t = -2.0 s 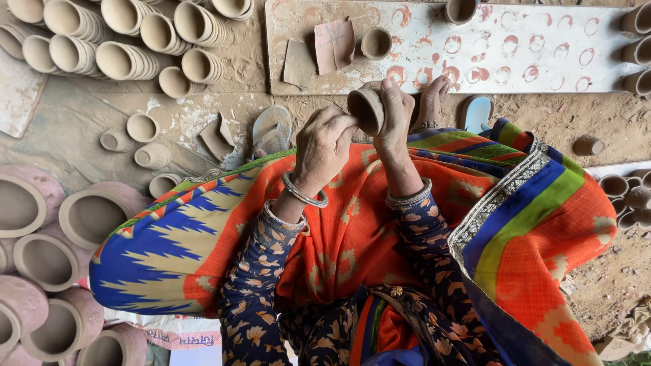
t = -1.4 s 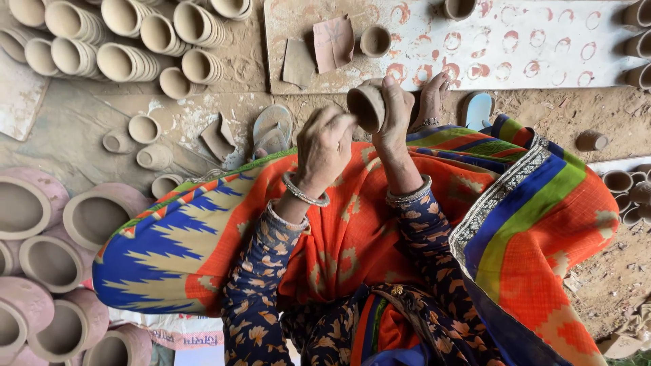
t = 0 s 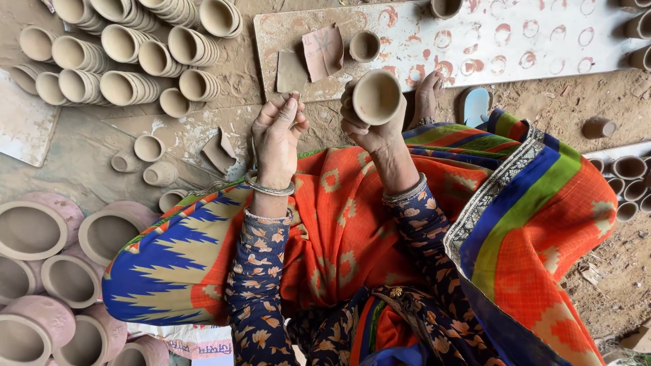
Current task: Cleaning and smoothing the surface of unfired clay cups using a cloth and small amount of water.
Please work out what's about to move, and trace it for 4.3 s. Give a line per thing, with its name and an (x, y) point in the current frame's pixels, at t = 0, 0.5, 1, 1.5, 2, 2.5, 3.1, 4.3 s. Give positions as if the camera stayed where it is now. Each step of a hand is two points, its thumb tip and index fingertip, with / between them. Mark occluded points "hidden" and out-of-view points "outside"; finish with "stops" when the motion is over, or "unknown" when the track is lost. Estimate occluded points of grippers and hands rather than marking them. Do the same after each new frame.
small ribbed clay cup: (376, 98) (380, 120) (393, 73) (401, 78) (404, 78) (359, 89) hidden (368, 107)
grey sandpaper sheet: (291, 71) (291, 71) (291, 71) (291, 71) (274, 91) (297, 80) (292, 135) (271, 121)
left hand: (290, 103)/(294, 98) (305, 108)/(307, 102) (319, 127)/(323, 119) (298, 103)/(287, 78) (267, 99)/(248, 85) (285, 83)/(279, 64) (379, 181)/(407, 122) (232, 85)/(246, 47)
right hand: (383, 80)/(352, 88) (377, 82)/(356, 119) (420, 59)/(383, 61) (423, 69)/(392, 64) (427, 68)/(399, 66) (382, 65)/(354, 71) (384, 178)/(403, 127) (409, 74)/(350, 85)

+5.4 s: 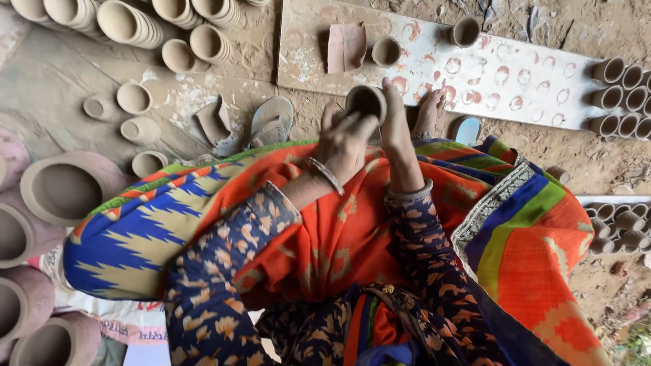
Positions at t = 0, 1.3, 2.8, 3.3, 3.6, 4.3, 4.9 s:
small ribbed clay cup: (366, 105) (363, 109) (386, 113) (376, 117) (426, 68) (358, 97) (351, 108)
grey sandpaper sheet: (362, 124) (345, 113) (297, 100) (296, 102) (246, 61) (292, 105) (315, 119)
left hand: (367, 130)/(374, 116) (347, 136)/(359, 122) (298, 96)/(311, 72) (286, 88)/(297, 63) (248, 52)/(242, 44) (269, 82)/(284, 57) (299, 99)/(327, 59)
right hand: (393, 85)/(370, 88) (375, 87)/(359, 92) (405, 82)/(369, 94) (387, 95)/(352, 107) (395, 82)/(421, 52) (354, 124)/(370, 74) (362, 134)/(371, 83)

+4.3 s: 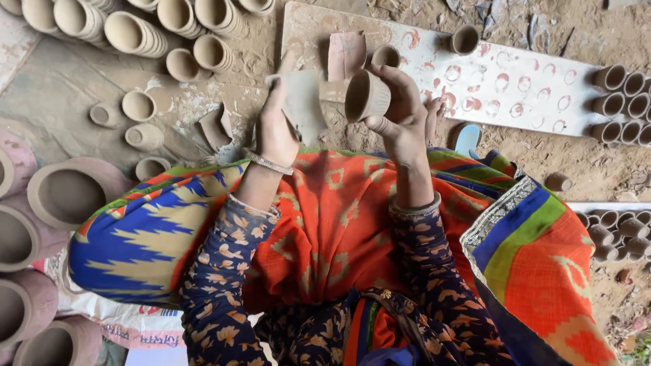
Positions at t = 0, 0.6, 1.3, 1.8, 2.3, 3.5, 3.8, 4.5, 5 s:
small ribbed clay cup: (366, 97) (359, 108) (408, 125) (388, 127) (388, 130) (378, 134) (375, 133) (408, 121) (391, 117)
grey sandpaper sheet: (300, 104) (323, 118) (311, 114) (341, 120) (362, 148) (376, 161) (373, 156) (308, 129) (305, 127)
left hand: (277, 80)/(293, 55) (307, 97)/(336, 58) (277, 89)/(310, 84) (333, 120)/(341, 103) (360, 146)/(370, 118) (370, 168)/(381, 153) (367, 163)/(377, 151) (323, 136)/(328, 127) (321, 134)/(322, 126)
right hand: (362, 123)/(379, 73) (370, 134)/(380, 82) (439, 95)/(389, 99) (414, 107)/(379, 101) (414, 107)/(378, 102) (396, 113)/(367, 116) (390, 111)/(363, 117) (421, 102)/(391, 103) (405, 101)/(374, 100)

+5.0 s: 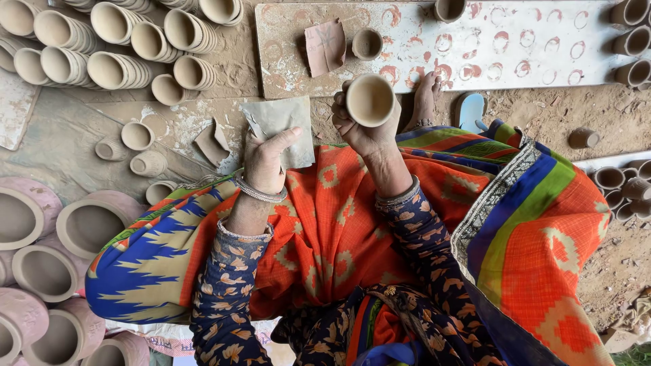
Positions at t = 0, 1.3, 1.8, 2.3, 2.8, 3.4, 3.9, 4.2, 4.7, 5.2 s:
small ribbed clay cup: (370, 101) (350, 119) (348, 121) (345, 119) (351, 113) (355, 112) (364, 114) (372, 114) (379, 104) (380, 105)
grey sandpaper sheet: (281, 130) (328, 150) (350, 143) (350, 137) (352, 135) (354, 140) (356, 145) (257, 123) (273, 124) (281, 126)
left hand: (297, 134)/(299, 125) (326, 139)/(326, 118) (350, 148)/(344, 135) (342, 139)/(342, 136) (337, 134)/(340, 122) (355, 144)/(354, 125) (359, 149)/(358, 136) (270, 116)/(267, 105) (295, 130)/(293, 113) (291, 118)/(295, 113)
right hand: (382, 81)/(349, 87) (366, 88)/(337, 95) (361, 93)/(340, 105) (356, 93)/(339, 105) (358, 88)/(343, 96) (371, 83)/(347, 93) (381, 84)/(355, 92) (397, 79)/(361, 90) (392, 75)/(358, 91) (380, 75)/(356, 91)

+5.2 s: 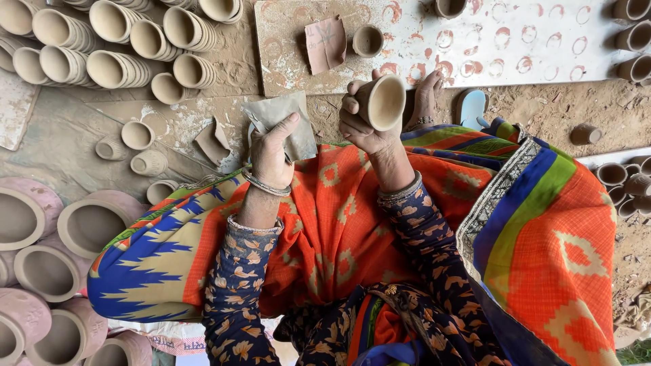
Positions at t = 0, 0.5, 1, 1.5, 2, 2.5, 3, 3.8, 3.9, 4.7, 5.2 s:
small ribbed clay cup: (381, 103) (346, 93) (368, 105) (333, 96) (320, 90) (322, 88) (322, 97) (323, 109) (340, 95) (330, 102) (345, 89)
grey sandpaper sheet: (282, 125) (282, 122) (284, 121) (287, 97) (284, 96) (292, 93) (277, 107) (297, 100) (337, 123) (268, 99) (313, 124)
left hand: (292, 117)/(295, 112) (290, 116)/(291, 108) (299, 124)/(301, 112) (292, 104)/(303, 97) (285, 99)/(303, 107) (287, 96)/(304, 82) (286, 104)/(260, 65) (298, 95)/(283, 57) (334, 106)/(324, 70) (250, 92)/(263, 55) (337, 127)/(323, 95)
right hand: (381, 72)/(357, 89) (373, 72)/(343, 73) (380, 75)/(349, 89) (362, 74)/(331, 69) (349, 76)/(317, 79) (321, 115)/(320, 83) (337, 115)/(325, 90) (322, 129)/(318, 123) (334, 114)/(329, 110) (350, 112)/(335, 95) (356, 110)/(344, 95)

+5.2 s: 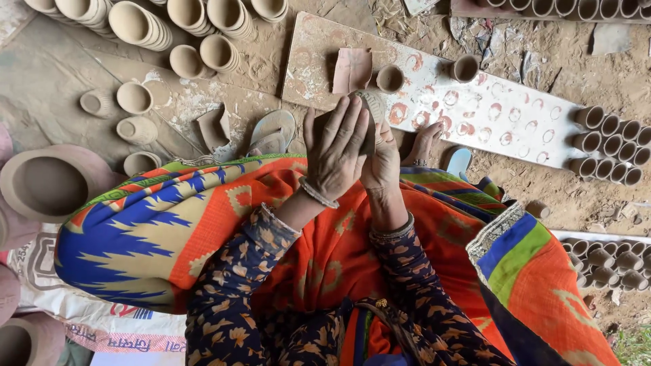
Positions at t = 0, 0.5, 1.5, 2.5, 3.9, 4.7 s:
small ribbed clay cup: (372, 107) (371, 113) (358, 116) (369, 128) (351, 143) (332, 135)
grey sandpaper sheet: (346, 129) (364, 122) (334, 102) (364, 125) (333, 113) (342, 112)
left hand: (367, 138)/(364, 105) (368, 140)/(363, 110) (333, 106)/(347, 97) (358, 125)/(368, 100) (345, 105)/(356, 84) (326, 91)/(358, 92)
right hand: (377, 129)/(369, 112) (372, 129)/(369, 115) (360, 142)/(360, 123) (363, 138)/(361, 121) (336, 160)/(336, 149) (336, 159)/(333, 150)

